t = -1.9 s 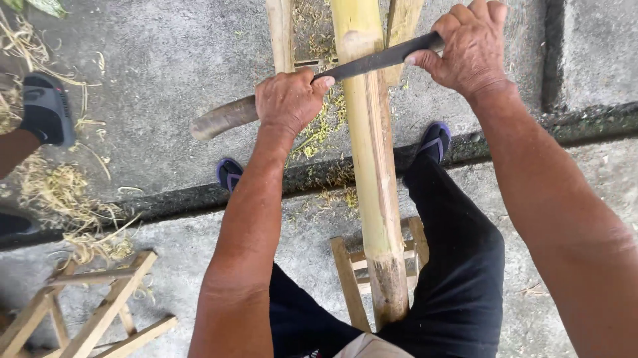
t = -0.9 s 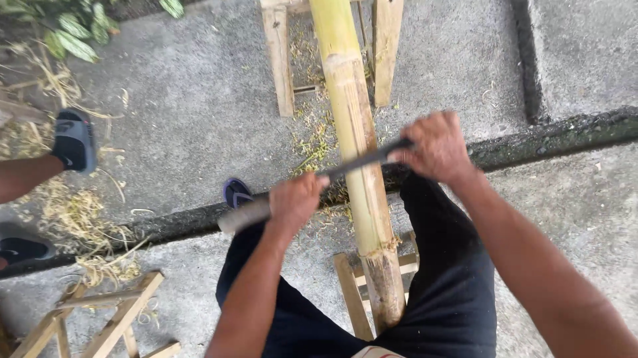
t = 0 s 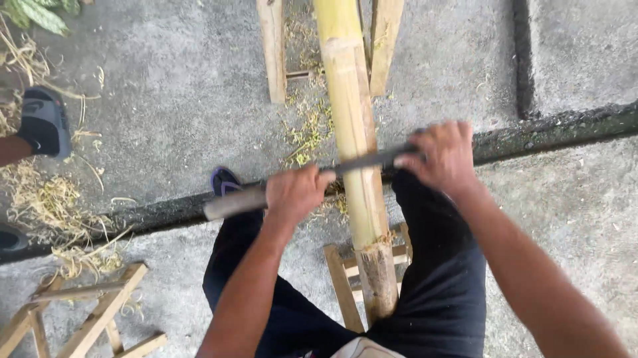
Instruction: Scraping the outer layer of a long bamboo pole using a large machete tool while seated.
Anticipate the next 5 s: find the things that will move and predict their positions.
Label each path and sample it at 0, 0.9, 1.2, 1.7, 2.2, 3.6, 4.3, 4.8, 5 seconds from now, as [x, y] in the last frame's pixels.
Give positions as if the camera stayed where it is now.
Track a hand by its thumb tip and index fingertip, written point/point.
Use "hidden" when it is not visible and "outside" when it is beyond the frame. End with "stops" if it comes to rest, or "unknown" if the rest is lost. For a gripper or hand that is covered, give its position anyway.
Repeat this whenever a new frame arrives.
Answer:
machete with wooden handle: [339, 168] [325, 157] [331, 180] [318, 71] [328, 163] [317, 82] [311, 60] [307, 45] [308, 68]
left hand: [333, 164]/[311, 179] [319, 164]/[299, 176] [327, 184]/[305, 196] [314, 73]/[290, 87] [320, 157]/[294, 171] [311, 96]/[289, 115] [307, 74]/[290, 91] [302, 70]/[284, 90] [297, 77]/[286, 97]
right hand: [396, 156]/[415, 133] [381, 149]/[402, 129] [394, 173]/[410, 149] [386, 64]/[399, 46] [388, 145]/[402, 125] [388, 82]/[403, 63] [388, 52]/[399, 35] [378, 45]/[391, 28] [380, 47]/[389, 28]

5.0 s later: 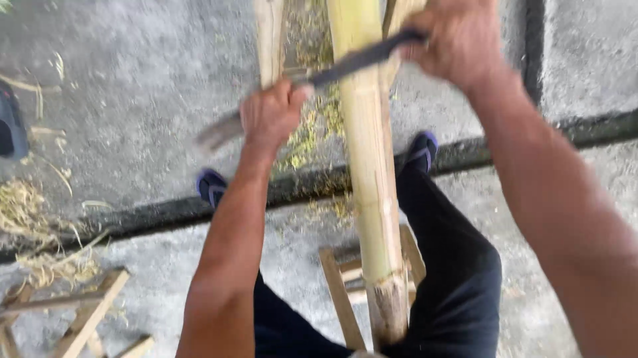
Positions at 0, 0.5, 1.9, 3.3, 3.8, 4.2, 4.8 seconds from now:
machete with wooden handle: [321, 80] [326, 99] [361, 192] [343, 113] [354, 221] [353, 185] [343, 77]
left hand: [309, 89]/[294, 109] [314, 99]/[297, 121] [358, 196]/[329, 204] [344, 124]/[315, 135] [348, 219]/[325, 226] [345, 193]/[322, 203] [343, 86]/[309, 96]
right hand: [404, 59]/[415, 38] [413, 67]/[417, 49] [416, 184]/[425, 160] [414, 100]/[420, 86] [411, 201]/[420, 179] [413, 174]/[423, 153] [413, 90]/[423, 77]

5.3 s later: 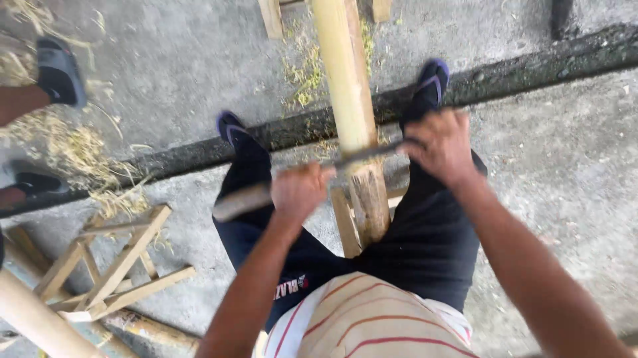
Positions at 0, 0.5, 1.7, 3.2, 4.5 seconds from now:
machete with wooden handle: [337, 164] [338, 141] [335, 144] [332, 167] [327, 103]
left hand: [331, 171]/[312, 179] [332, 164]/[312, 171] [329, 141]/[308, 153] [326, 164]/[306, 179] [324, 108]/[303, 121]
right hand: [397, 155]/[409, 133] [399, 147]/[407, 126] [394, 137]/[407, 118] [393, 148]/[406, 128] [389, 94]/[401, 72]

